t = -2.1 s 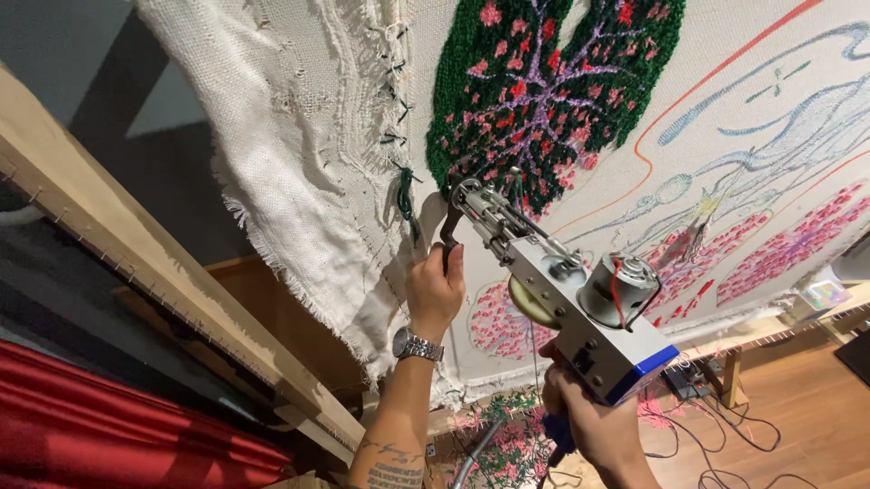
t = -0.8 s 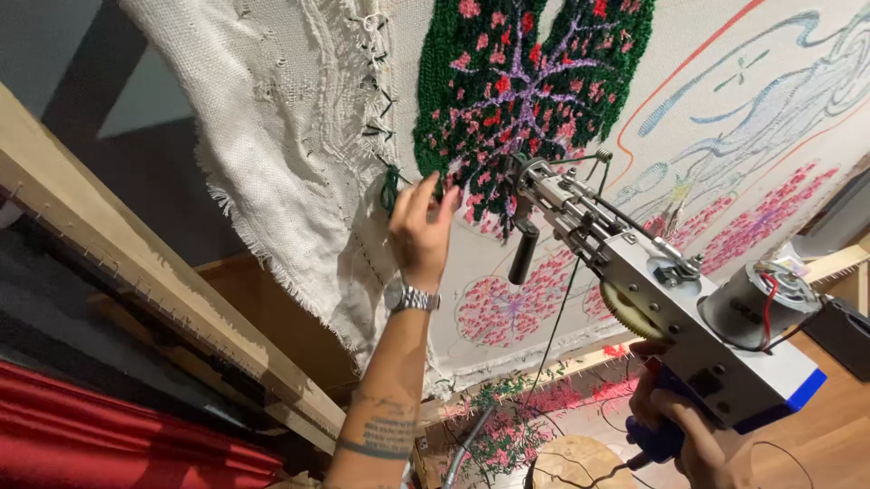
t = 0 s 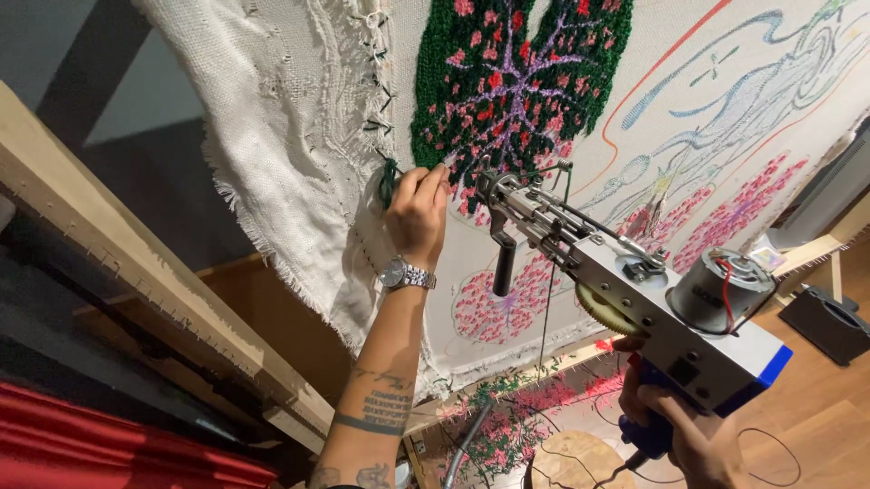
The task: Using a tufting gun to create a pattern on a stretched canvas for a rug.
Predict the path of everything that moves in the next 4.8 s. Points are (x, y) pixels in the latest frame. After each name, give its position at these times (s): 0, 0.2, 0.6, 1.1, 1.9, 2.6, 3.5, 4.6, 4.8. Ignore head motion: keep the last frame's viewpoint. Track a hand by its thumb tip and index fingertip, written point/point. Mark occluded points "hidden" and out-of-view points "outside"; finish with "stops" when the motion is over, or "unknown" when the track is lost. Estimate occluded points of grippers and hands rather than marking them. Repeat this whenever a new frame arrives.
silver and blue tufting gun: (636, 304) (628, 302) (607, 289) (598, 280) (560, 271) (615, 282) (616, 286) (574, 271) (572, 266)
left hand: (443, 179)/(440, 165) (436, 173)/(435, 166) (446, 224)/(453, 226) (485, 243)/(481, 245) (455, 226)/(457, 237) (527, 249)/(529, 256) (539, 258)/(514, 265) (487, 236)/(475, 235) (491, 233)/(481, 223)
right hand: (642, 396)/(628, 355) (638, 396)/(628, 361) (621, 383)/(610, 347) (608, 372)/(594, 333) (550, 340)/(546, 319) (626, 373)/(609, 341) (631, 374)/(611, 339) (565, 349)/(542, 323) (565, 346)/(545, 323)

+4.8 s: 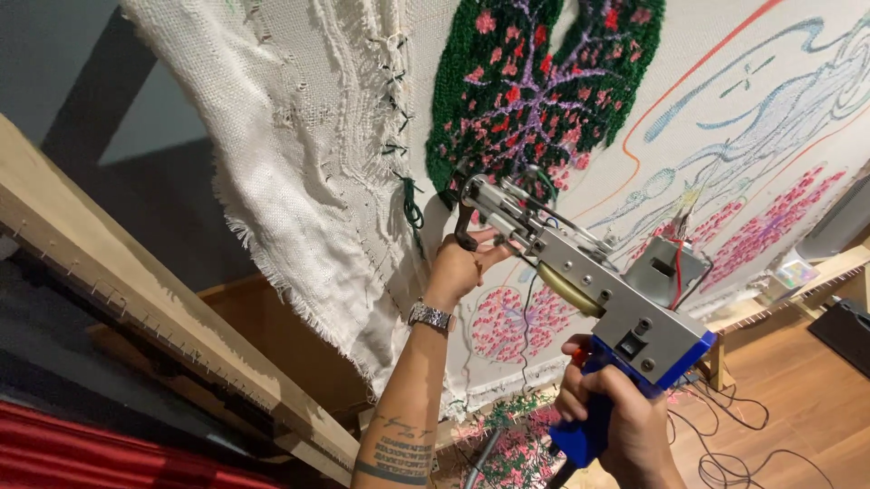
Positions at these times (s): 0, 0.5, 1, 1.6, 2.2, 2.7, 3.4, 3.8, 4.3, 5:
silver and blue tufting gun: (598, 288) (624, 289) (658, 306) (629, 294) (590, 277) (602, 266) (669, 295) (654, 297) (630, 290) (589, 283)
left hand: (509, 249)/(499, 238) (522, 249)/(514, 246) (566, 277)/(558, 283) (532, 272)/(534, 267) (507, 245)/(508, 249) (512, 235)/(517, 240) (562, 263)/(558, 272) (561, 273)/(555, 277) (536, 266)/(544, 264) (508, 246)/(508, 257)
right hand: (591, 378)/(569, 351) (628, 387)/(598, 348) (681, 420)/(651, 371) (647, 388)/(618, 350) (587, 362)/(572, 337) (604, 359)/(584, 328) (696, 407)/(660, 365) (690, 405)/(653, 364) (661, 387)/(629, 347) (597, 358)/(582, 337)

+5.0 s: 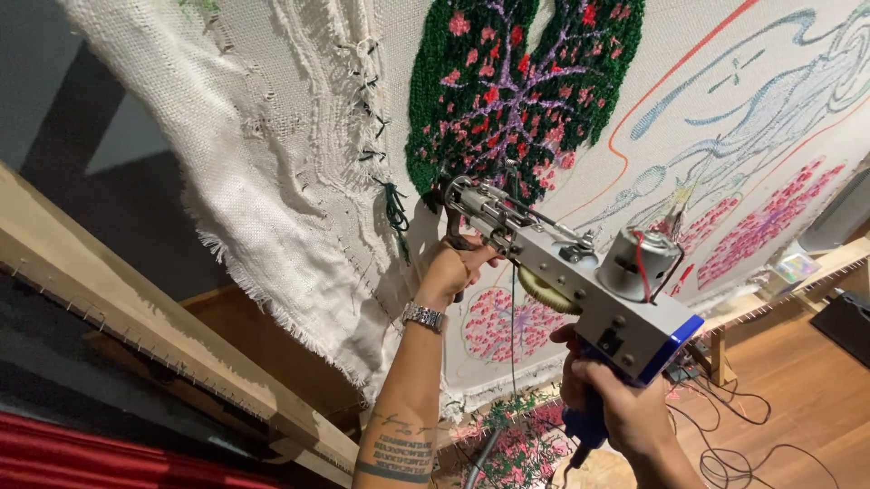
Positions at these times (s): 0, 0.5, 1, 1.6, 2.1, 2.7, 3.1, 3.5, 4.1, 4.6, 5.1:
silver and blue tufting gun: (574, 285) (582, 278) (599, 278) (667, 304) (699, 304) (686, 309) (655, 308) (635, 297) (571, 280) (580, 286) (592, 276)
left hand: (496, 249)/(496, 259) (499, 242)/(501, 250) (513, 245)/(507, 256) (554, 268)/(551, 269) (453, 205)/(437, 185) (438, 204)/(436, 202) (465, 223)/(458, 219) (533, 266)/(529, 257) (513, 257)/(512, 256) (495, 250)/(487, 246) (496, 241)/(491, 232)
right hand: (577, 361)/(563, 340) (584, 363)/(568, 340) (608, 370)/(587, 342) (689, 410)/(650, 366) (725, 413)/(682, 365) (713, 416)/(672, 368) (686, 410)/(652, 365) (666, 396)/(638, 352) (600, 377)/(597, 348) (578, 366)/(566, 343) (588, 361)/(579, 336)

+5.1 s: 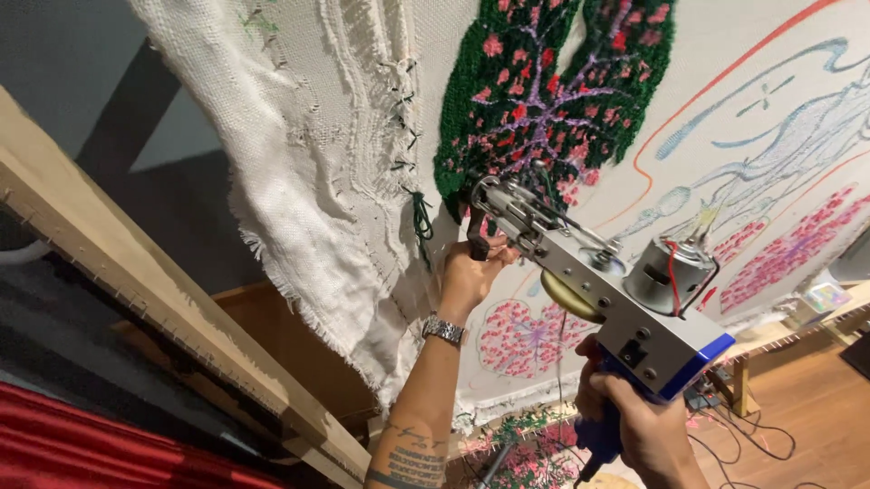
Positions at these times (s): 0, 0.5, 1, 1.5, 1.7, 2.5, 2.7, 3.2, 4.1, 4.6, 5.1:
silver and blue tufting gun: (604, 293) (640, 310) (701, 339) (663, 358) (706, 384) (573, 295) (635, 324) (686, 381) (731, 376) (796, 355) (774, 326)
green yarn strand: (560, 356) (560, 356) (560, 356) (560, 356) outside outside outside outside (677, 386) stops
left hand: (508, 254)/(504, 246) (540, 270)/(527, 271) (593, 312)/(593, 320) (579, 369)/(583, 374) (608, 382)/(621, 387) (543, 327)/(540, 325) (593, 341)/(584, 352) (638, 373)/(635, 376) (618, 359)/(615, 360) (570, 308)/(560, 302) (515, 192)/(507, 180)
right hand: (597, 379)/(588, 353) (653, 406)/(630, 364) (749, 450)/(723, 407) (731, 431)/(678, 431) (601, 485)/(587, 472) outside outside outside outside/(813, 446) (835, 427)/(829, 430) (810, 396)/(795, 392)

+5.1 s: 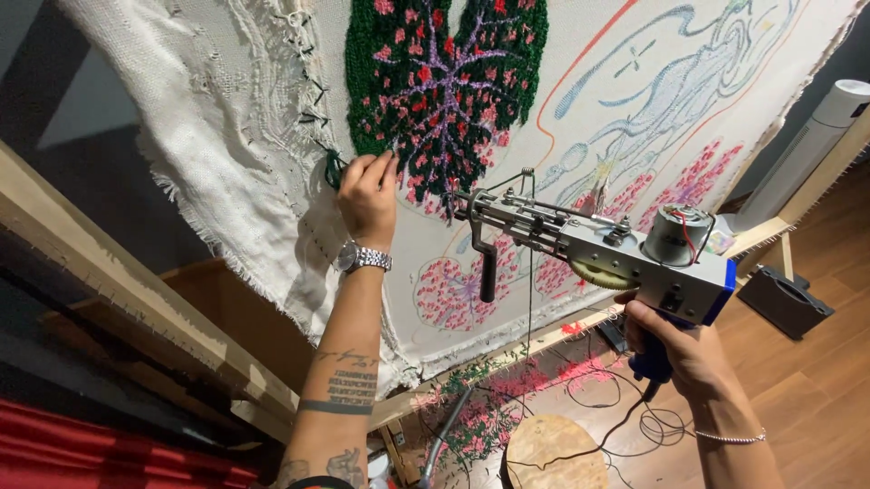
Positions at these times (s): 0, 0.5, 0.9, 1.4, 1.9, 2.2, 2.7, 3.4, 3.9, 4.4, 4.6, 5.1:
silver and blue tufting gun: (609, 255) (581, 243) (563, 234) (570, 231) (559, 227) (566, 230) (555, 227) (485, 252) (502, 260) (527, 265) (521, 264) (497, 252)
left hand: (395, 162)/(386, 151) (386, 170)/(377, 162) (477, 236)/(474, 224) (494, 236)/(492, 239) (489, 238)/(485, 242) (490, 241)/(486, 244) (485, 239)/(486, 240) (437, 230)/(436, 237) (421, 230)/(403, 252) (441, 238)/(422, 267) (439, 238)/(421, 265) (426, 230)/(412, 256)
right hand: (634, 307)/(629, 307) (599, 292)/(598, 291) (576, 285)/(575, 278) (581, 281)/(579, 274) (571, 277)/(575, 276) (575, 281)/(578, 278) (564, 276)/(568, 275) (494, 304)/(497, 270) (505, 327)/(505, 318) (538, 337)/(525, 315) (535, 336)/(525, 315) (521, 320)/(520, 297)

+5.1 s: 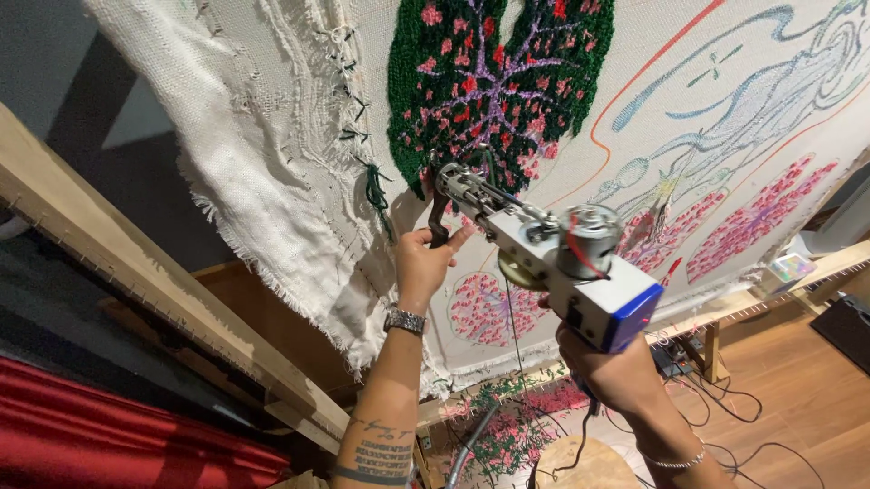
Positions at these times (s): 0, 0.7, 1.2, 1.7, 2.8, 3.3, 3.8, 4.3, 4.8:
silver and blue tufting gun: (544, 261) (537, 254) (551, 257) (604, 273) (568, 251) (543, 262) (543, 253) (585, 269) (622, 286)
left hand: (469, 231)/(452, 256) (458, 214)/(440, 238) (463, 207)/(442, 229) (524, 244)/(525, 243) (508, 238)/(505, 238) (473, 227)/(457, 236) (475, 217)/(458, 223) (506, 238)/(490, 239) (535, 250)/(526, 251)
right hand: (563, 338)/(565, 312) (542, 327)/(536, 313) (554, 330)/(550, 305) (620, 356)/(611, 322) (578, 337)/(566, 303) (541, 333)/(534, 316) (545, 329)/(538, 310) (590, 354)/(579, 321) (625, 376)/(612, 339)

